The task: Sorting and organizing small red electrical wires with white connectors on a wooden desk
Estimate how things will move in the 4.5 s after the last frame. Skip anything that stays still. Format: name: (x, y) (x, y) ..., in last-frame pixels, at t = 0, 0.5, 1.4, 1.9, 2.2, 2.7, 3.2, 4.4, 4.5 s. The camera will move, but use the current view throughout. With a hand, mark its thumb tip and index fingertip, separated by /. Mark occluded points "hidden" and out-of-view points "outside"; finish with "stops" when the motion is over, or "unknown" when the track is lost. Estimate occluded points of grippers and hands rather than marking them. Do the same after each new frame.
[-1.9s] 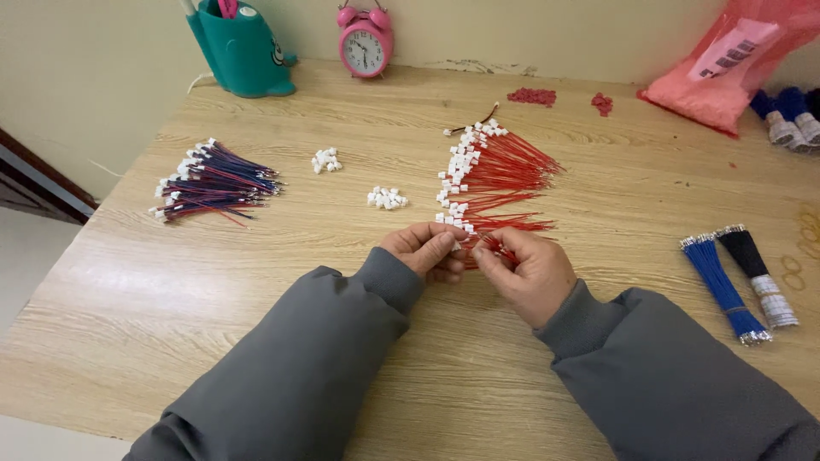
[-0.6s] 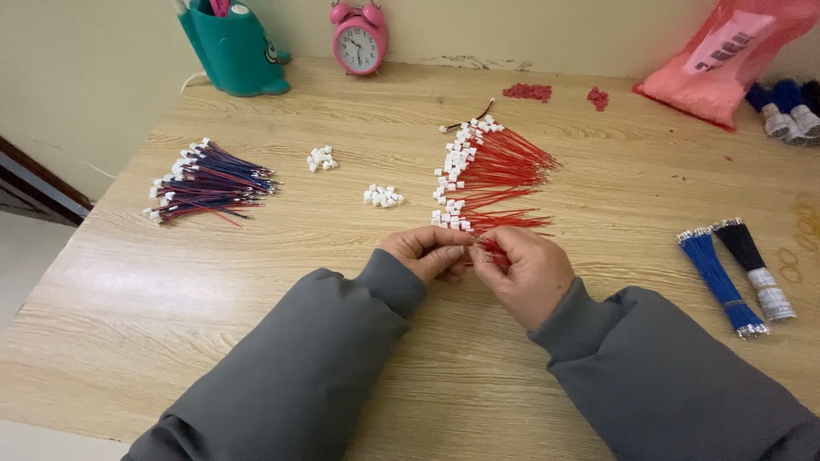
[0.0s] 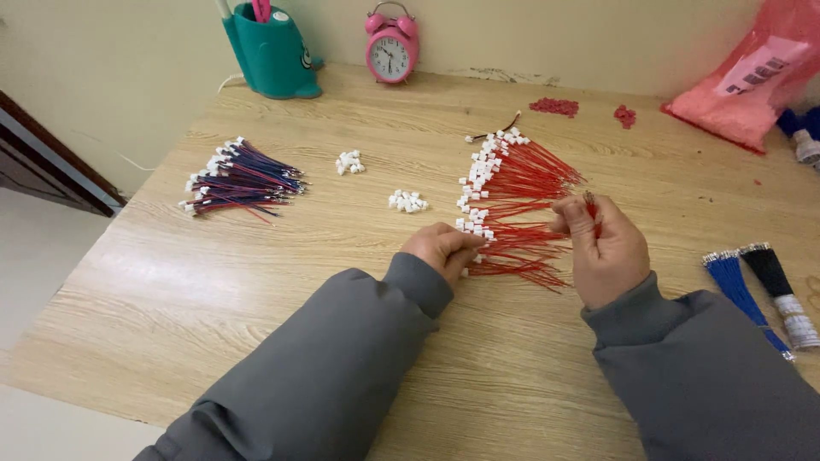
bunch of red wires: (592, 211) (533, 236) (526, 252) (531, 250) (529, 242) (533, 246) (528, 251) (571, 222) (565, 223)
left hand: (475, 251)/(482, 242) (424, 211)/(421, 201) (483, 244)/(486, 241) (483, 246)/(486, 242) (484, 247)/(485, 242) (479, 239)/(485, 232) (480, 243)/(487, 236) stops
right hand: (570, 199)/(557, 207) (519, 238)/(514, 235) (506, 243)/(504, 251) (505, 239)/(505, 243) (511, 239)/(506, 245) (503, 241)/(504, 244) (504, 248)/(506, 252) (550, 209)/(540, 221) (544, 211)/(533, 220)

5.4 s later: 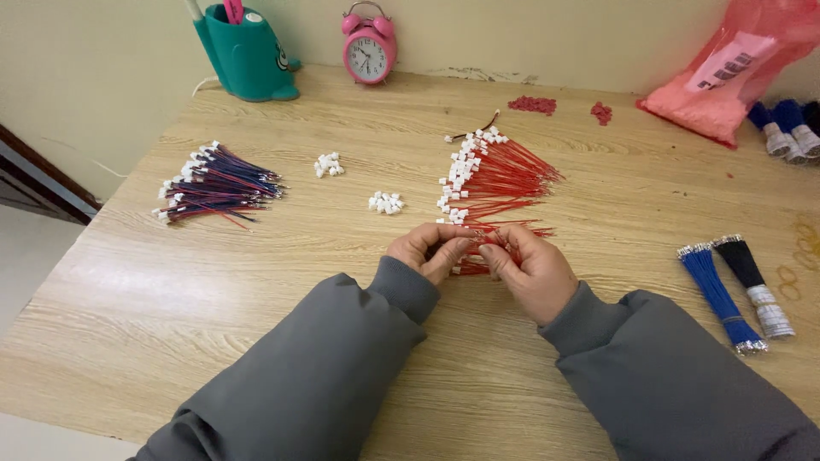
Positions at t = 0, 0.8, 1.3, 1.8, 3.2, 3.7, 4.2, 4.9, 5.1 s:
bunch of red wires: (507, 250) (511, 253) (507, 251) (506, 252) (507, 257) (499, 262) (551, 213) (518, 227) (514, 235)
white connector: hidden hidden hidden hidden (461, 250) (466, 252) (469, 235) hidden hidden
left hand: (467, 234)/(470, 228) (462, 238)/(465, 236) (395, 215)/(397, 197) (405, 222)/(401, 216) (453, 243)/(462, 242) (463, 246)/(469, 243) (459, 239)/(461, 235) (398, 190)/(395, 186) (418, 197)/(417, 190)
right hand: (486, 247)/(484, 249) (484, 251)/(484, 246) (484, 248)/(482, 247) (485, 250)/(484, 247) (480, 256)/(484, 256) (476, 259)/(477, 259) (535, 205)/(520, 213) (510, 233)/(504, 231) (500, 235)/(496, 234)

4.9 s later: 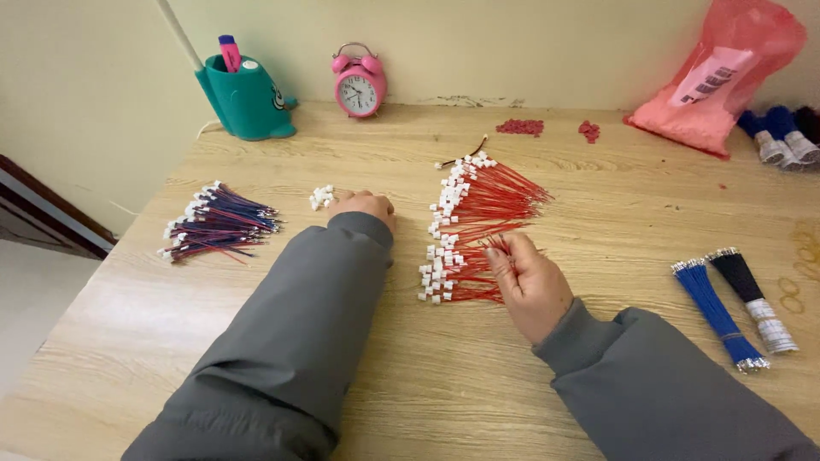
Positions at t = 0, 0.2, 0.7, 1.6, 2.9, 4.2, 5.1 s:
bunch of red wires: (504, 250) (500, 258) (492, 273) stops
white connector: (393, 223) (394, 225) (463, 266) (456, 263) stops
left hand: (392, 216)/(389, 212) (409, 223)/(408, 216) (459, 270)/(461, 263) (454, 264)/(458, 253) (456, 269)/(461, 258) (450, 262)/(456, 262) (446, 258)/(457, 259)
right hand: (496, 255)/(491, 253) (486, 258)/(483, 257) (474, 268)/(475, 270) stops

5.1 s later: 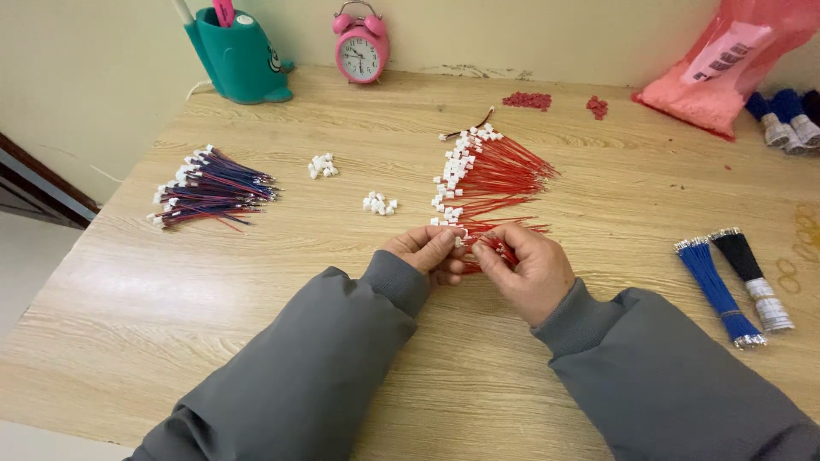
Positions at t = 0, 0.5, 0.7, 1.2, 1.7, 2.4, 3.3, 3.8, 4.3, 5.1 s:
bunch of red wires: (504, 251) (501, 255) (499, 256) (497, 260) (492, 258) (508, 235) (496, 238) (491, 258) stops
left hand: (451, 232)/(461, 234) (453, 232)/(461, 236) (454, 233)/(459, 237) (457, 234)/(459, 242) (461, 239)/(461, 242) (399, 209)/(395, 203) (384, 220)/(385, 212) (450, 255)/(458, 241) (460, 250)/(459, 243) (452, 252)/(453, 232)
right hand: (479, 246)/(481, 246) (480, 251)/(481, 245) (479, 252)/(480, 245) (477, 255)/(477, 249) (475, 258)/(473, 251) (493, 232)/(486, 223) (487, 240)/(482, 243) (464, 252)/(463, 249) (463, 259)/(464, 255) (473, 250)/(475, 252)

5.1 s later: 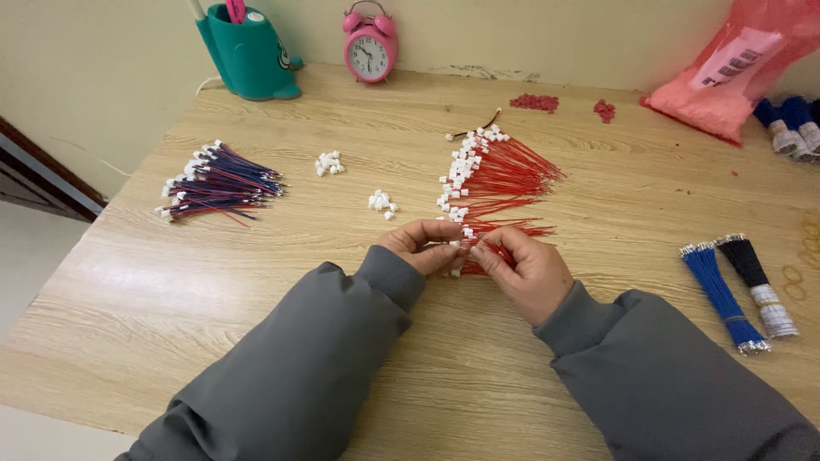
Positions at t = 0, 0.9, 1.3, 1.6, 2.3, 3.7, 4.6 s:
left hand: (457, 251)/(458, 231) (456, 253)/(455, 232) (454, 254)/(456, 232) (455, 255)/(456, 234) (465, 254)/(463, 239) (397, 213)/(396, 206) (461, 242)/(464, 237)
right hand: (479, 250)/(480, 251) (479, 251)/(481, 250) (477, 255)/(479, 250) (483, 259)/(482, 252) (475, 262)/(477, 257) (495, 242)/(494, 240) (481, 251)/(482, 243)

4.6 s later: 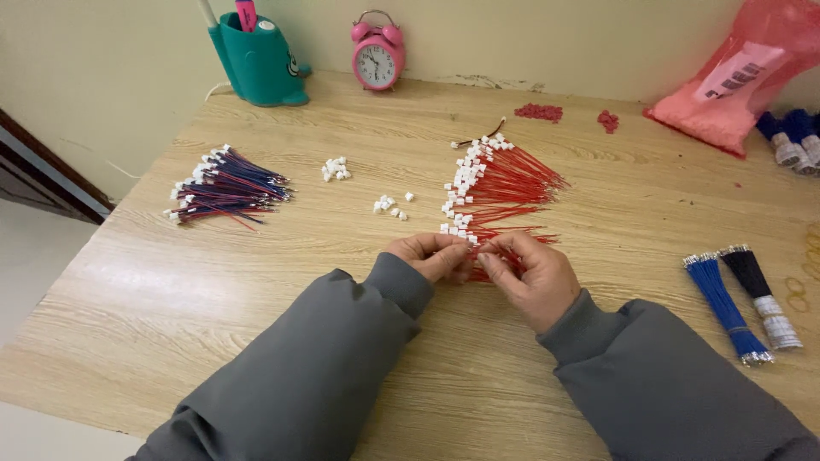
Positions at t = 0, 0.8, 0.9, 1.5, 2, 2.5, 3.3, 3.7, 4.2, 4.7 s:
bunch of red wires: (507, 260) (508, 260) (509, 261) (508, 264) (508, 266) (504, 266) (499, 266) (535, 236) (519, 235) (512, 254)
left hand: (464, 248)/(467, 244) (462, 249)/(465, 238) (463, 251)/(466, 239) (469, 253)/(469, 243) (465, 254)/(467, 245) (466, 256)/(468, 249) (467, 255)/(469, 247) (452, 243)/(452, 228) (406, 199)/(404, 190) (455, 247)/(450, 238)
right hand: (484, 258)/(485, 249) (485, 255)/(487, 257) (485, 256)/(486, 257) (485, 261)/(488, 257) (484, 264)/(494, 263) (486, 262)/(487, 258) (481, 265)/(483, 261) (517, 226)/(508, 227) (508, 237)/(505, 239) (490, 253)/(492, 247)

